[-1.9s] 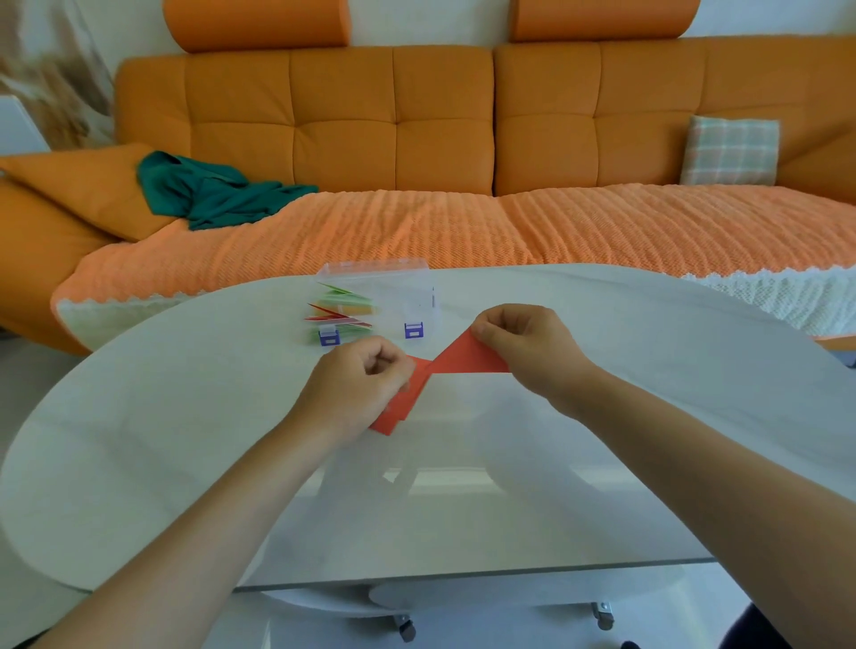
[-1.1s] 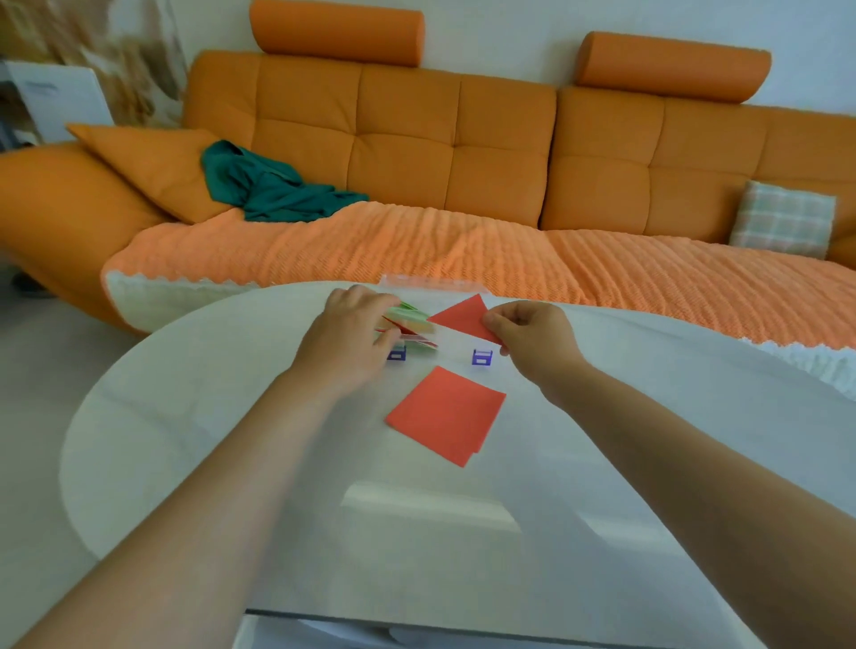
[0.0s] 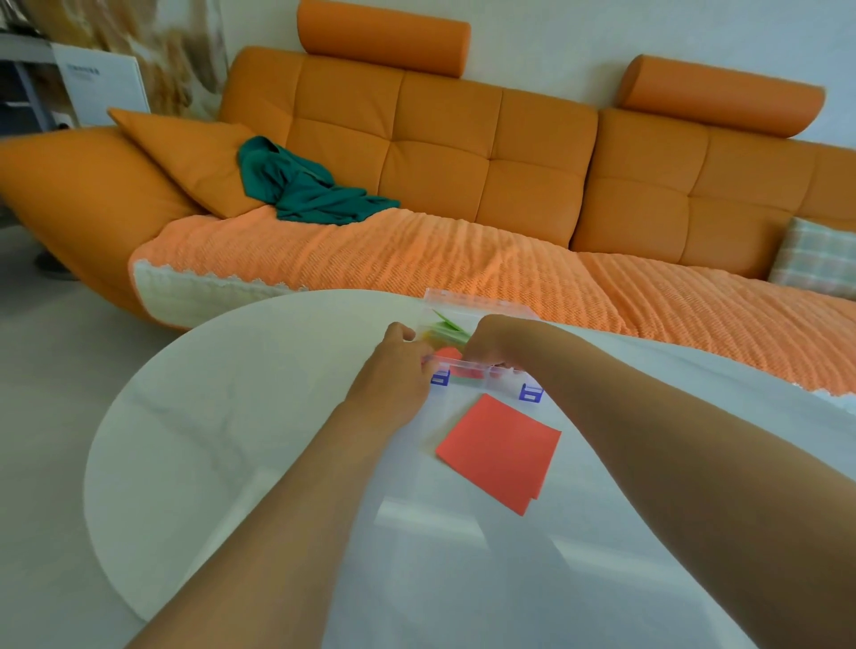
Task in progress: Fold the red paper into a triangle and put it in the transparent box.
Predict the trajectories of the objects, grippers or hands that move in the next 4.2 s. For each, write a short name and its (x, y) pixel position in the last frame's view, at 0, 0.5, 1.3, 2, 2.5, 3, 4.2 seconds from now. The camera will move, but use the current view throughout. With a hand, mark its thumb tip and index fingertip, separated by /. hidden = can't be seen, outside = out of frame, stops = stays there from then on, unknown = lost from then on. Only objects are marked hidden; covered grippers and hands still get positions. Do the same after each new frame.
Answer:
red paper sheet: (499, 451) (499, 451) (499, 451) (492, 440) (516, 448) (560, 460) (565, 462)
left hand: (429, 357)/(430, 357) (442, 362)/(439, 339) (447, 358)/(444, 339) (508, 457)/(498, 435) (521, 469)/(540, 460) (571, 469)/(600, 456) (595, 452)/(605, 423)
right hand: (479, 353)/(481, 363) (463, 359)/(475, 361) (516, 343)/(494, 345) (526, 470)/(510, 424) (567, 473)/(556, 476) (637, 464)/(623, 466) (622, 462)/(614, 462)

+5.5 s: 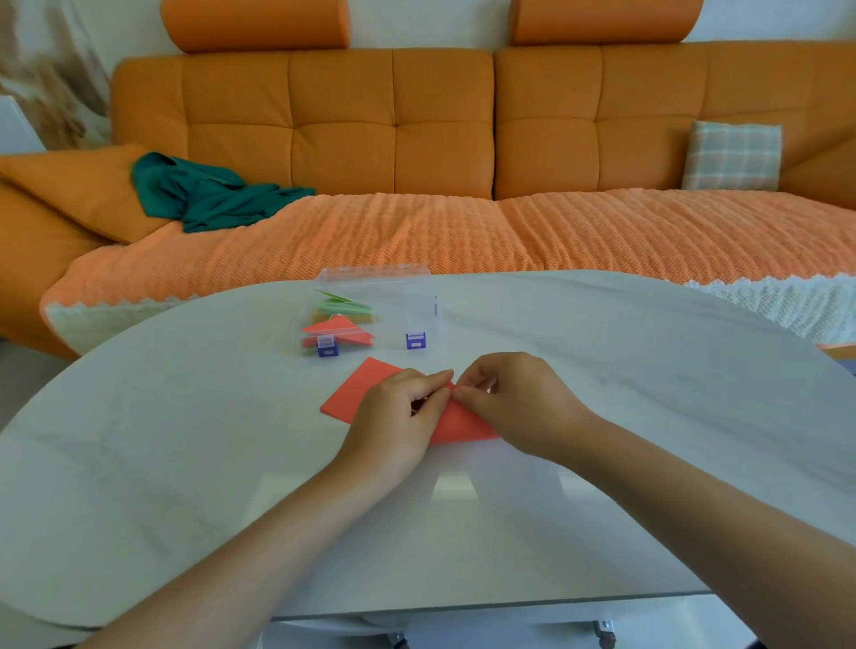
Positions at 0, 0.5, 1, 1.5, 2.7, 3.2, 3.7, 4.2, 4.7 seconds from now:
red paper sheet: (453, 420) (467, 437) (466, 442) (476, 439) (468, 445) (441, 442) (449, 429) (459, 432) (455, 423)
left hand: (443, 386)/(453, 365) (444, 427)/(463, 426) (462, 452)/(475, 436) (458, 497)/(472, 465) (438, 500)/(435, 493) (394, 485)/(386, 476) (451, 491)/(446, 460) (449, 483)/(469, 441) (448, 448)/(464, 432)
right hand: (458, 382)/(455, 393) (472, 405)/(475, 423) (465, 411)/(458, 417) (471, 414)/(479, 427) (509, 474)/(500, 477) (477, 465)/(464, 461) (479, 460)/(458, 452) (533, 448)/(530, 460) (477, 452)/(465, 408)

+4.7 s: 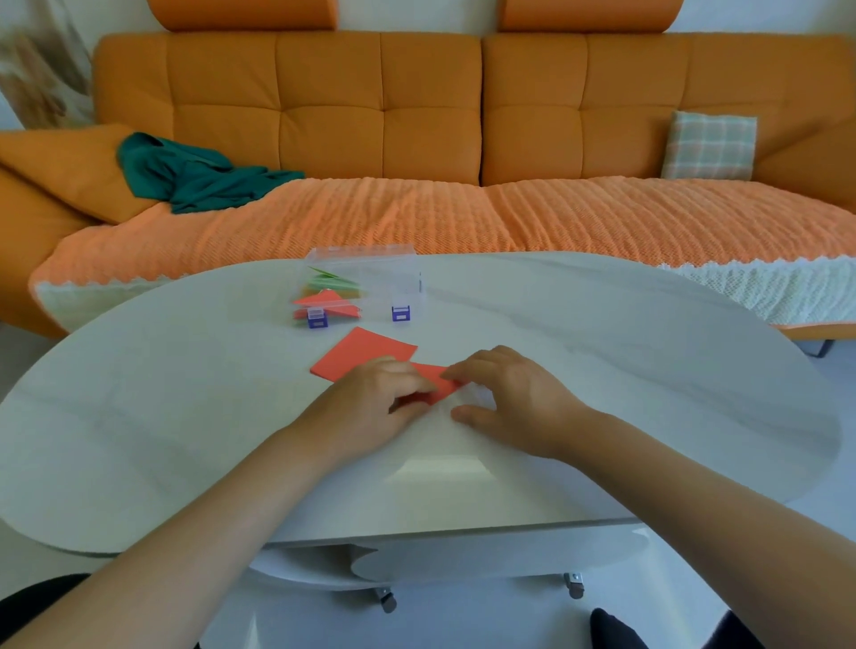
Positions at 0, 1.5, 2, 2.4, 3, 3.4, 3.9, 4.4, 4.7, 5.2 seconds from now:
red paper sheet: (435, 383) (427, 369) (427, 400) (420, 403) (399, 395) (406, 408) (438, 379) (416, 397) (418, 371) (403, 355)
left hand: (428, 405)/(443, 391) (426, 354)/(431, 342) (420, 367)/(421, 375) (420, 368)/(414, 380) (389, 367)/(388, 375) (410, 375)/(410, 386) (363, 380)/(361, 393) (412, 371)/(416, 376) (403, 361)/(406, 360) (392, 338)/(399, 343)
right hand: (454, 408)/(444, 370) (447, 357)/(426, 358) (434, 367)/(429, 372) (429, 368)/(425, 376) (448, 343)/(441, 349) (419, 369)/(419, 380) (454, 342)/(452, 353) (428, 353)/(430, 359) (432, 349)/(429, 322) (462, 361)/(416, 349)

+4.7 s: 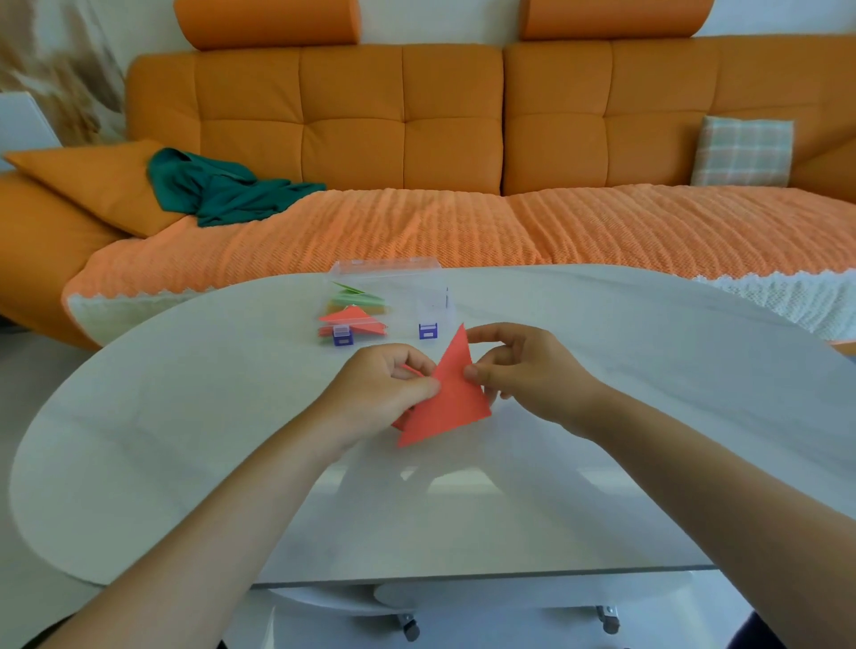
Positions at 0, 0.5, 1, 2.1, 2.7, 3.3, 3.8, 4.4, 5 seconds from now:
red paper sheet: (451, 396) (435, 378) (439, 359) (471, 393) (476, 412) (468, 426) (482, 414) (470, 441) (474, 448)
left hand: (435, 385)/(438, 384) (423, 361)/(430, 365) (440, 373)/(451, 361) (440, 391)/(452, 366) (447, 403)/(458, 388) (447, 405)/(461, 401) (462, 400)/(469, 381) (450, 420)/(459, 419) (448, 445)/(479, 446)
right hand: (465, 372)/(461, 343) (498, 385)/(450, 373) (458, 359)/(463, 372) (476, 381)/(474, 391) (472, 395)/(477, 404) (469, 411)/(479, 414) (476, 399)/(474, 409) (463, 427)/(477, 420) (473, 426)/(476, 428)

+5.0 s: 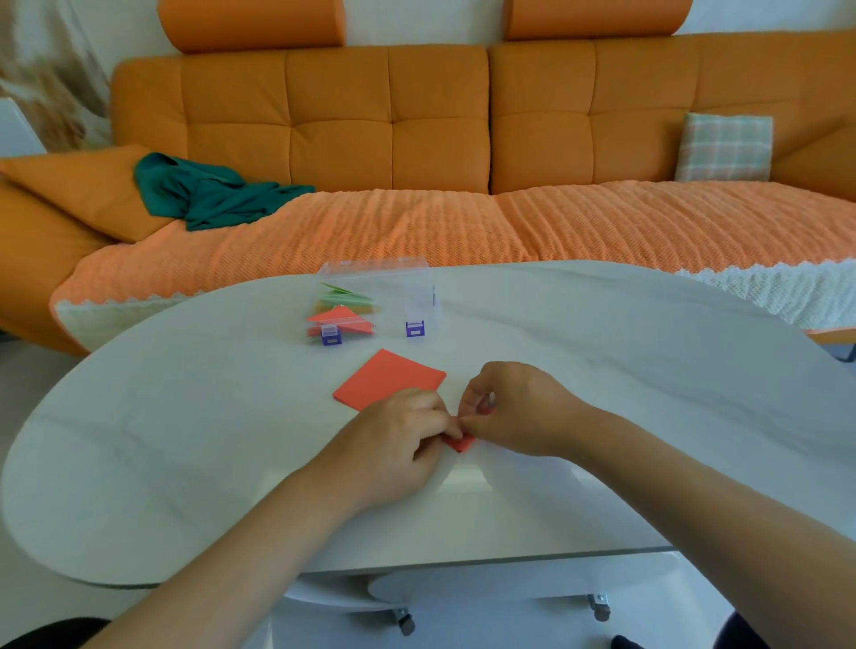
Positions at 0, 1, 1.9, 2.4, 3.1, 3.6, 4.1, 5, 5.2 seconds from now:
red paper sheet: (459, 440) (468, 439) (471, 432) (465, 435) (454, 415) (451, 418) (451, 420) (426, 418) (425, 422)
left hand: (433, 438)/(464, 439) (488, 454)/(492, 409) (463, 476)/(477, 449) (467, 473)/(459, 442) (439, 382)/(454, 397) (442, 376)/(441, 408) (442, 383)/(440, 407) (425, 385)/(431, 400) (425, 390)/(430, 407)
right hand: (458, 420)/(461, 421) (487, 412)/(482, 406) (487, 414)/(480, 409) (490, 410)/(478, 410) (466, 391)/(462, 396) (456, 381)/(456, 395) (458, 386)/(456, 399) (446, 381)/(448, 393) (444, 380)/(443, 392)

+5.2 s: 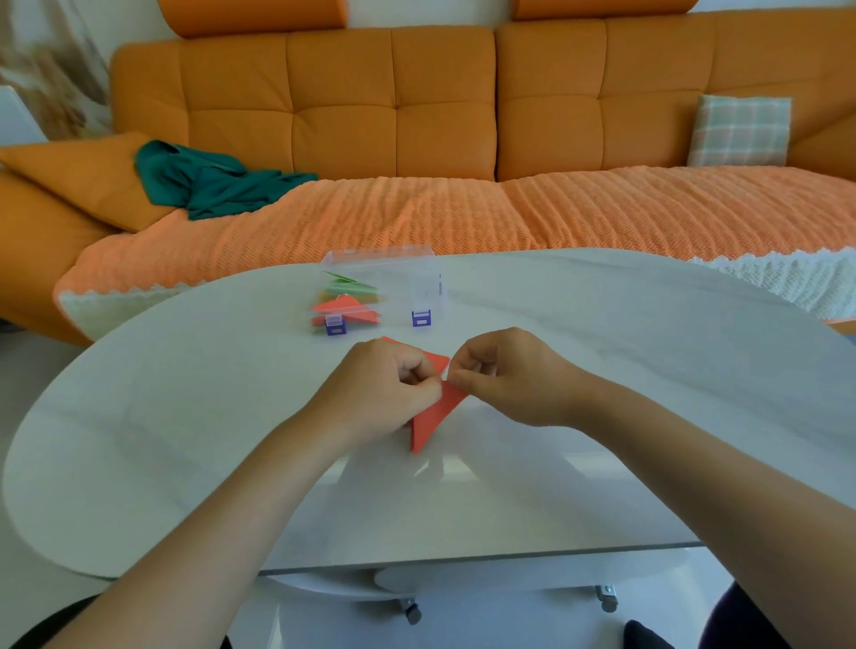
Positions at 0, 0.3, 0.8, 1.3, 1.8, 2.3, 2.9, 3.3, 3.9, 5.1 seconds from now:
red paper sheet: (433, 413) (450, 370) (448, 387) (468, 359) (446, 354) (386, 279) (337, 303) stops
red paper sheet: (412, 351) (412, 351) (412, 351) (412, 351) (412, 351) (412, 351) (412, 351) (412, 351) (309, 366) (356, 352)
left hand: (433, 381)/(439, 399) (386, 348)/(401, 357) (429, 359)/(439, 370) (413, 370)/(423, 382) (418, 350)/(424, 359) (317, 322)/(317, 338) (319, 326)/(325, 295) (322, 323)/(326, 295) (378, 388)/(382, 340) (387, 380)/(404, 364)
right hand: (452, 371)/(451, 383) (475, 343)/(472, 362) (453, 359)/(455, 375) (468, 328)/(467, 341) (446, 327)/(444, 342) (409, 277)/(408, 282) (348, 299)/(356, 300) (356, 289)/(364, 299) (395, 410)/(388, 355) (424, 369)/(416, 370)

